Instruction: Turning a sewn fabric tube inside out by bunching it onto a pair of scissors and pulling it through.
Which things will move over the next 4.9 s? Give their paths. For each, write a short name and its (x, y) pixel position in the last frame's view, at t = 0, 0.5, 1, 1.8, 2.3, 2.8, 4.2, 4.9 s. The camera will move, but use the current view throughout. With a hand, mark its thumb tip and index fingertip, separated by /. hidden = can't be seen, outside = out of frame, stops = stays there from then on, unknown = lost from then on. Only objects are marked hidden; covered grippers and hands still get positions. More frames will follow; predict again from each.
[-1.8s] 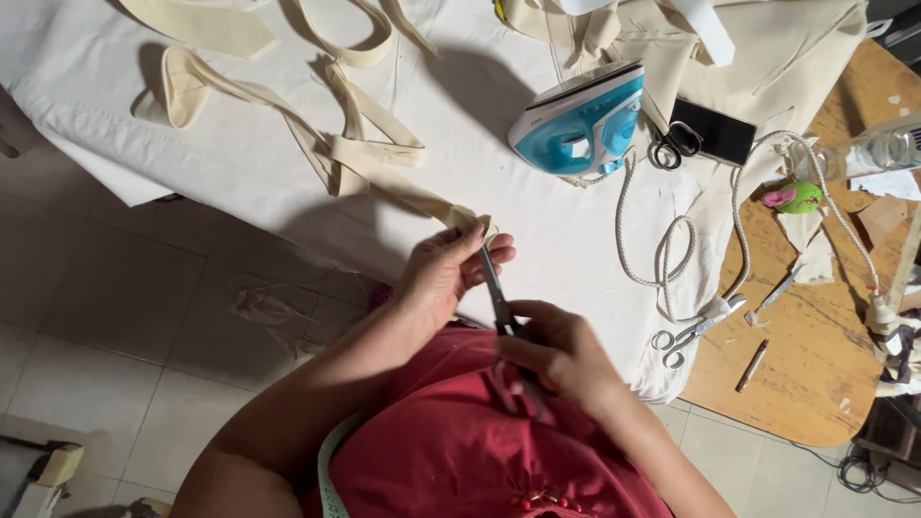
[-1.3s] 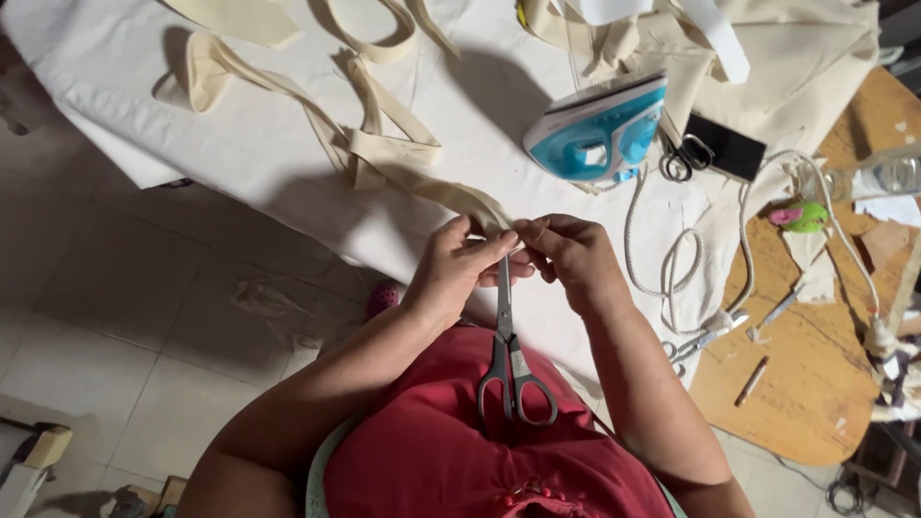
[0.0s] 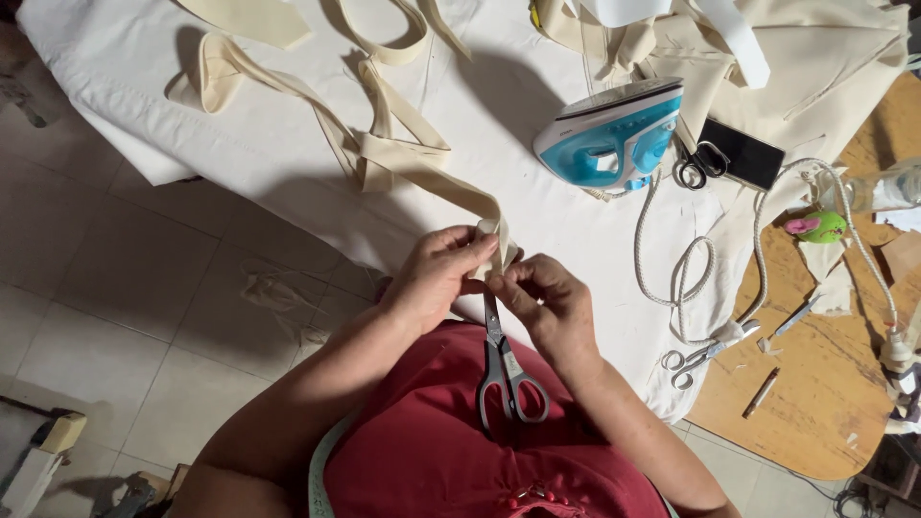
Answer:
black-handled scissors: (495, 335) (495, 314) (501, 312) (563, 316) (558, 339) (561, 336) (578, 339) (576, 333)
long cream fabric tube: (410, 165) (404, 164) (399, 162) (398, 163) (381, 180) (383, 182) (418, 190) (417, 191)
left hand: (495, 232)/(496, 239) (479, 238)/(488, 256) (474, 235)/(472, 245) (494, 264)/(487, 265) (508, 327)/(523, 311) (493, 296)/(503, 284) (563, 311)/(576, 310) (554, 297)/(559, 294)
right hand: (489, 279)/(498, 283) (491, 345)/(506, 371) (501, 339)/(528, 360) (575, 340)/(582, 318) (565, 361)/(570, 342) (571, 357)/(577, 344) (574, 355)/(579, 335) (579, 355)/(587, 336)

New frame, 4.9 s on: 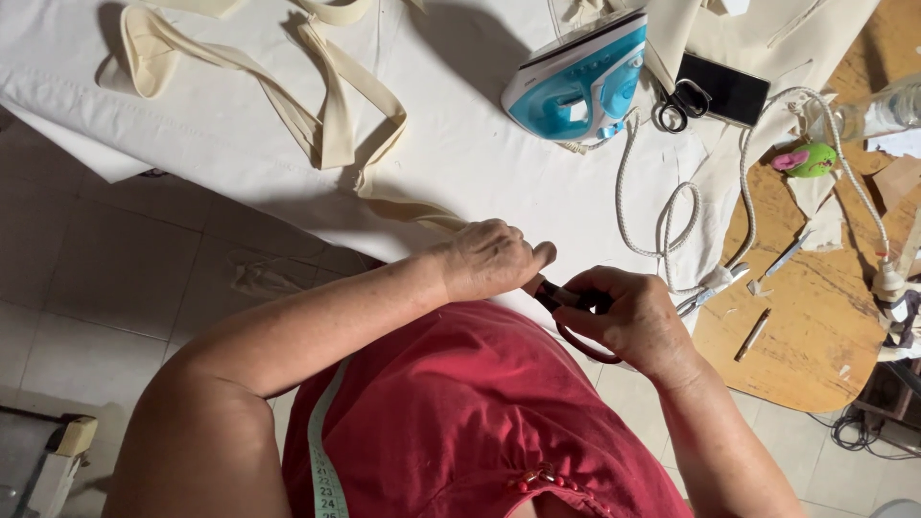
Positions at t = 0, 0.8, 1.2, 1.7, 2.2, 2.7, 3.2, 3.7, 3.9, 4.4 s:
black-handled scissors: (548, 295) (544, 297) (559, 312) (582, 322) (585, 316) (584, 299) (573, 309) (560, 313) (562, 318) (576, 321)
long cream fabric tube: (374, 161) (381, 151) (405, 139) (438, 152) (471, 155) (456, 140) (423, 151) (434, 136) (428, 129) (415, 121)
left hand: (529, 259)/(534, 255) (477, 240)/(485, 239) (502, 273)/(504, 279) (538, 299)/(540, 304) (530, 280)/(610, 250) (494, 287)/(566, 226) (485, 268)/(491, 272) (529, 289)/(526, 299) (544, 296)/(564, 283) (515, 261)/(541, 258)
right hand: (553, 317)/(561, 297) (551, 316)/(556, 295) (558, 328)/(568, 312) (584, 339)/(589, 319) (592, 337)/(566, 317) (600, 315)/(563, 287) (586, 326)/(562, 279) (571, 321)/(558, 270) (570, 324)/(559, 269) (591, 332)/(567, 309)

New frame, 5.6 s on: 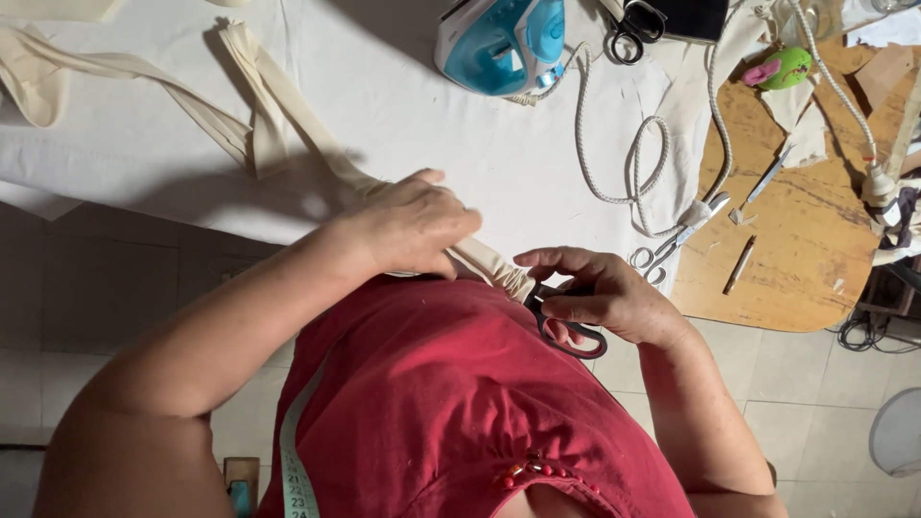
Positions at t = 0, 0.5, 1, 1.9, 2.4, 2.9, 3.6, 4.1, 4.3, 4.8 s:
black-handled scissors: (535, 299) (537, 301) (535, 311) (539, 312) (545, 317) (535, 318) (518, 315) (516, 320) (517, 321) (535, 318)
long cream fabric tube: (314, 132) (333, 140) (336, 146) (342, 155) (348, 145) (365, 162) (359, 168) (353, 160) (367, 161) (361, 164)
left hand: (444, 277)/(472, 224) (504, 276)/(497, 286) (526, 279)/(598, 241) (518, 273)/(541, 251) (463, 239)/(480, 229) (501, 284)/(501, 291) (499, 265)/(579, 220) (469, 248)/(464, 251) (484, 269)/(472, 281) (518, 271)/(557, 265)
right hand: (549, 309)/(528, 279) (546, 306)/(527, 265) (547, 332)/(509, 308) (555, 329)/(532, 277) (563, 337)/(524, 287) (554, 331)/(521, 261) (515, 320)/(485, 268) (526, 328)/(493, 282) (525, 332)/(499, 274) (554, 320)/(532, 299)

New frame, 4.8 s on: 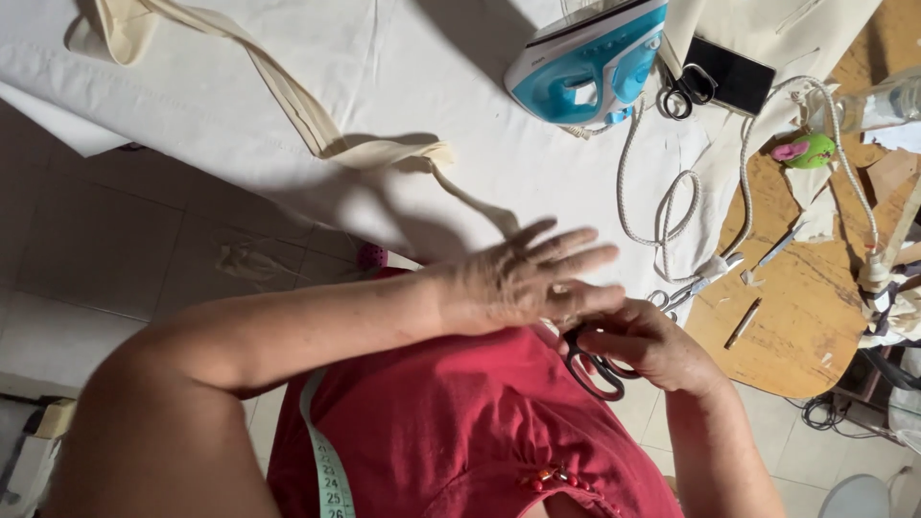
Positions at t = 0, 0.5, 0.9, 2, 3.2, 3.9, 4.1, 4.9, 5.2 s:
black-handled scissors: (571, 340) (569, 348) (584, 376) (453, 307) (455, 307) (446, 298) (449, 295) (451, 295) (456, 290)
long cream fabric tube: (436, 165) (441, 190) (446, 205) (421, 163) (427, 165) (420, 153) (420, 159) (420, 153) (435, 148)
left hand: (564, 292)/(616, 291) (541, 305)/(549, 299) (581, 396)/(642, 367) (447, 227)/(443, 228) (442, 222)/(445, 233) (443, 203)/(433, 197) (435, 204)/(437, 209) (440, 213)/(435, 223) (444, 208)/(430, 228)
right hand: (589, 345)/(570, 321) (581, 358)/(560, 294) (585, 351)/(565, 306) (489, 227)/(469, 217) (461, 230)/(465, 231) (440, 207)/(451, 213) (448, 205)/(455, 212) (457, 204)/(457, 213) (451, 181)/(452, 198)

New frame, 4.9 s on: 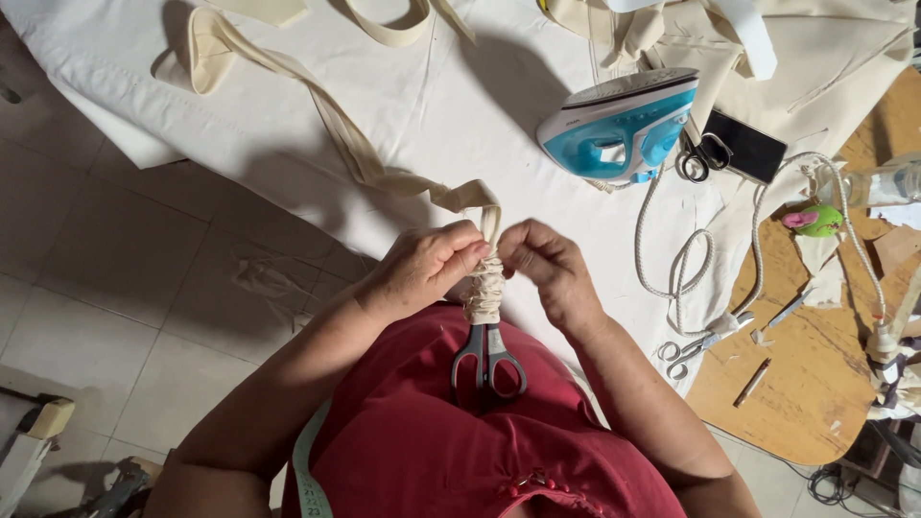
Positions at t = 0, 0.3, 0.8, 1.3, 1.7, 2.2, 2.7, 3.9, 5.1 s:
black-handled scissors: (485, 327) (491, 323) (493, 329) (490, 322) (477, 309) (468, 321) (475, 315) (471, 335) (481, 329)
long cream fabric tube: (469, 194) (484, 191) (489, 200) (495, 189) (485, 177) (462, 182) (471, 190) (474, 204) (493, 196)
left hand: (482, 249)/(476, 259) (488, 245)/(471, 262) (355, 123)/(429, 82) (482, 35)/(457, 15) (487, 212)/(479, 219) (473, 212)/(479, 225) (472, 223)/(468, 241) (462, 225)/(458, 238) (470, 228)/(468, 249)
right hand: (498, 243)/(496, 251) (496, 222)/(494, 237) (500, 244)/(487, 259) (489, 236)/(481, 263) (468, 222)/(461, 256) (454, 232)/(456, 269) (487, 215)/(490, 224) (472, 240)/(477, 256) (487, 218)/(485, 247)

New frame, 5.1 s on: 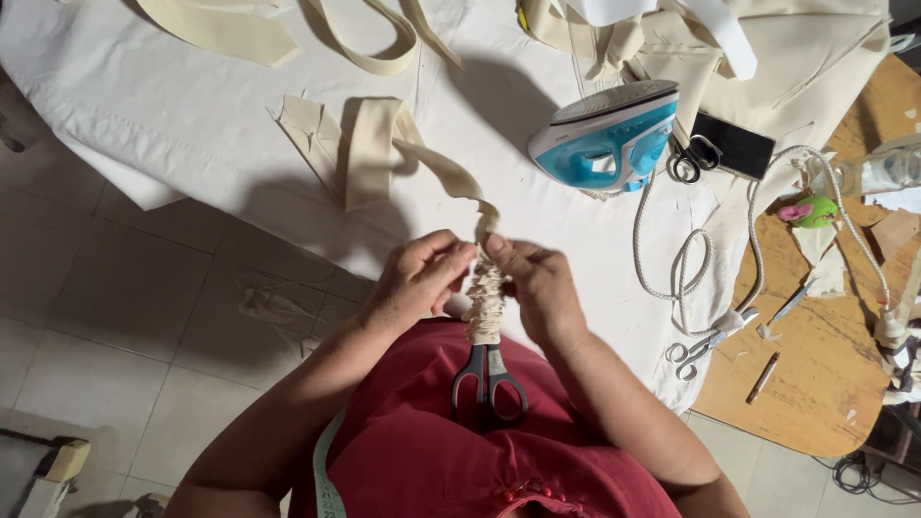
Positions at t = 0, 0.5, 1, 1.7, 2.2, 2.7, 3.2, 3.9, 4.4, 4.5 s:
black-handled scissors: (485, 347) (481, 344) (480, 347) (488, 347) (485, 343) (489, 351) (486, 354) (491, 371) (480, 361) (482, 359)
long cream fabric tube: (486, 216) (475, 221) (472, 220) (486, 221) (482, 224) (489, 224) (485, 225) (493, 239) (471, 232) (472, 230)
left hand: (466, 250)/(466, 269) (476, 240)/(470, 251) (477, 243)/(474, 252) (482, 256)/(480, 259) (493, 254)/(498, 249) (496, 260)/(503, 258) (498, 257)/(503, 257) (493, 283)/(492, 296) (472, 257)/(473, 268) (469, 263)/(471, 276)
right hand: (482, 238)/(482, 265) (484, 244)/(488, 262) (483, 245)/(483, 260) (487, 244)/(490, 257) (467, 307)/(478, 334) (468, 309)/(476, 325) (467, 287)/(477, 309) (499, 249)/(508, 255) (483, 267)/(485, 280) (488, 266)/(490, 276)

